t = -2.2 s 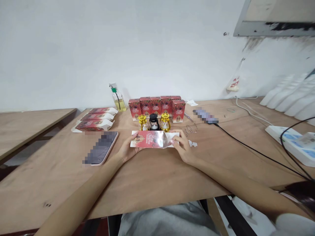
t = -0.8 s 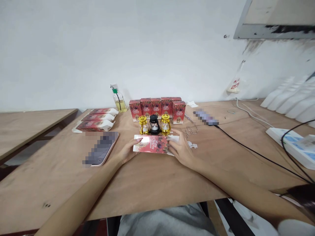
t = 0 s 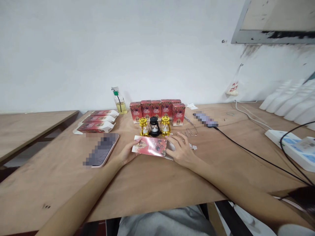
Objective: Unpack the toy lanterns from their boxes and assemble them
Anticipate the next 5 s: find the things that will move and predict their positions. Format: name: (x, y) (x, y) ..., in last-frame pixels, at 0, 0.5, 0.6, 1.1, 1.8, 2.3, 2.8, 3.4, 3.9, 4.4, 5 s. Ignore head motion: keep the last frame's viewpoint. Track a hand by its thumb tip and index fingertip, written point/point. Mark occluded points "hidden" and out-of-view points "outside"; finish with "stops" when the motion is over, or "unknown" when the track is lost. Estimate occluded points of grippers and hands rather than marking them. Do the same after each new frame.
red lantern box: (152, 146) (145, 144) (142, 144) (129, 130) (149, 90) (168, 86) (173, 86) (169, 92) (172, 93) (173, 91) (177, 82)
white toy lantern: hidden (165, 149) (165, 149) (177, 134) (163, 147) stops
left hand: (141, 141)/(144, 139) (136, 135)/(140, 136) (134, 134)/(139, 135) (120, 128)/(131, 126) (137, 100)/(152, 103) (156, 101)/(150, 101) (158, 111)/(157, 97) (159, 107)/(151, 99) (166, 116)/(163, 104) (161, 117)/(163, 107) (154, 115)/(159, 115)
right hand: (169, 148)/(163, 152) (173, 154)/(172, 153) (177, 154)/(176, 152) (195, 121)/(194, 130) (159, 121)/(164, 113) (165, 91)/(165, 91) (162, 95)/(164, 89) (171, 88)/(165, 92) (177, 85)/(168, 90) (176, 86)/(169, 89) (172, 90)/(173, 90)

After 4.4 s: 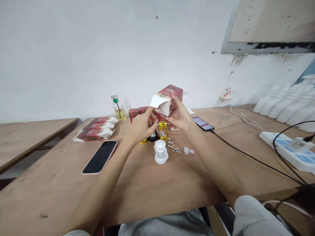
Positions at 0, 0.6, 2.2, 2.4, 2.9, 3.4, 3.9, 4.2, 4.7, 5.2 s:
red lantern box: (167, 100) (169, 92) (82, 144) (82, 147) stops
white toy lantern: (160, 151) (160, 151) (158, 156) (153, 153) (155, 152) (150, 154) (149, 151) (153, 154) (147, 148) (150, 153)
left hand: (157, 123)/(159, 113) (151, 121)/(155, 120) (70, 140)/(56, 143) (91, 134)/(82, 133) (150, 151)/(152, 152) (141, 143)/(148, 153) (139, 142)/(144, 152) (145, 146)/(149, 154) (141, 143)/(140, 148) (144, 145)/(144, 151)
right hand: (170, 94)/(165, 96) (167, 98)/(169, 97) (160, 157)/(154, 149) (155, 156)/(153, 149) (166, 144)/(163, 142) (162, 147)/(163, 154) (164, 144)/(166, 150) (163, 147)/(166, 150) (166, 143)/(165, 147) (161, 151)/(159, 154)

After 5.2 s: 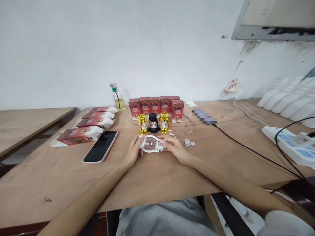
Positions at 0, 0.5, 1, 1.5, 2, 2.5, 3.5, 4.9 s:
white toy lantern: (151, 144) (141, 135) (142, 136) (142, 135) (135, 137) (151, 148) (154, 152) (153, 149)
thin wire lantern handle: (163, 143) (180, 133) (191, 127) (191, 127) hidden hidden hidden hidden
left hand: (145, 136)/(145, 142) (132, 133)/(139, 135) (134, 133)/(139, 135) (133, 132)/(137, 134) (141, 137)/(133, 131) (155, 149)/(152, 138) (158, 155)/(158, 144) (157, 151)/(154, 143)
right hand: (162, 142)/(159, 145) (174, 128)/(172, 130) (196, 128)/(196, 130) (199, 125)/(197, 124) (192, 120)/(191, 118) (157, 152)/(158, 151) (160, 152)/(159, 154) (156, 154)/(154, 140)

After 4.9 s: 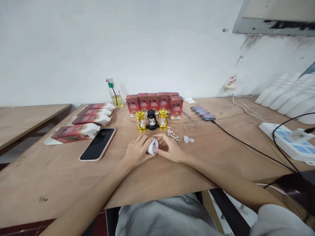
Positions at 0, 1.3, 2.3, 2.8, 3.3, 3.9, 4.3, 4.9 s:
white toy lantern: (152, 146) (153, 146) (147, 140) (147, 141) (147, 141) (152, 146) stops
left hand: (156, 149)/(153, 141) (155, 148)/(153, 140) (150, 143)/(146, 135) (149, 144)/(146, 136) (150, 144)/(146, 136) (155, 147)/(153, 141) (157, 149)/(153, 143) (158, 149)/(154, 142)
right hand: (154, 151)/(153, 138) (158, 148)/(153, 139) (177, 128)/(176, 131) (171, 132)/(169, 127) (172, 130)/(171, 125) (156, 150)/(154, 139) (156, 151)/(155, 141) (158, 148)/(155, 141)

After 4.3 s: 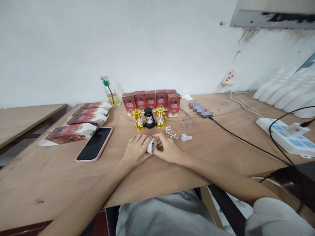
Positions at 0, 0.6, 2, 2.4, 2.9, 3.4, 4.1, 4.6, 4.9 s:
white toy lantern: (151, 145) (151, 145) (131, 133) (121, 130) (120, 122) (125, 122) stops
red lantern box: (173, 105) (173, 105) (173, 105) (173, 105) (173, 105) (173, 105) (173, 106) (175, 108) (185, 99)
left hand: (155, 147)/(151, 141) (155, 147)/(151, 140) (141, 138)/(149, 133) (133, 137)/(141, 134) (130, 129)/(137, 120) (129, 138)/(136, 128) (154, 149)/(160, 141) unknown
right hand: (154, 149)/(152, 139) (156, 146)/(152, 139) (146, 161)/(147, 146) (138, 163)/(139, 149) (160, 137)/(155, 133) (164, 133)/(161, 131) (171, 108)/(171, 96) (172, 110)/(173, 98) (183, 96)/(189, 82)

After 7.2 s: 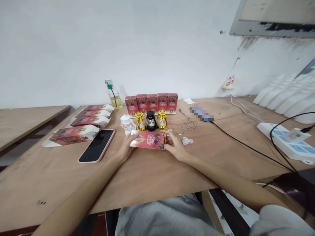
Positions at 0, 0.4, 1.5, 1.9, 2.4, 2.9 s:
red lantern box: (149, 140) (148, 140) (142, 134) (142, 135) (147, 138) (147, 141)
left hand: (139, 133)/(141, 133) (139, 133)/(142, 132) (132, 129)/(136, 128) (133, 129)/(137, 129) (137, 132)/(141, 132) (139, 133)/(142, 133)
right hand: (163, 146)/(160, 132) (166, 147)/(163, 135) (167, 136)/(162, 137) (164, 140)/(160, 137) (164, 142)/(162, 141) (163, 144)/(160, 144)

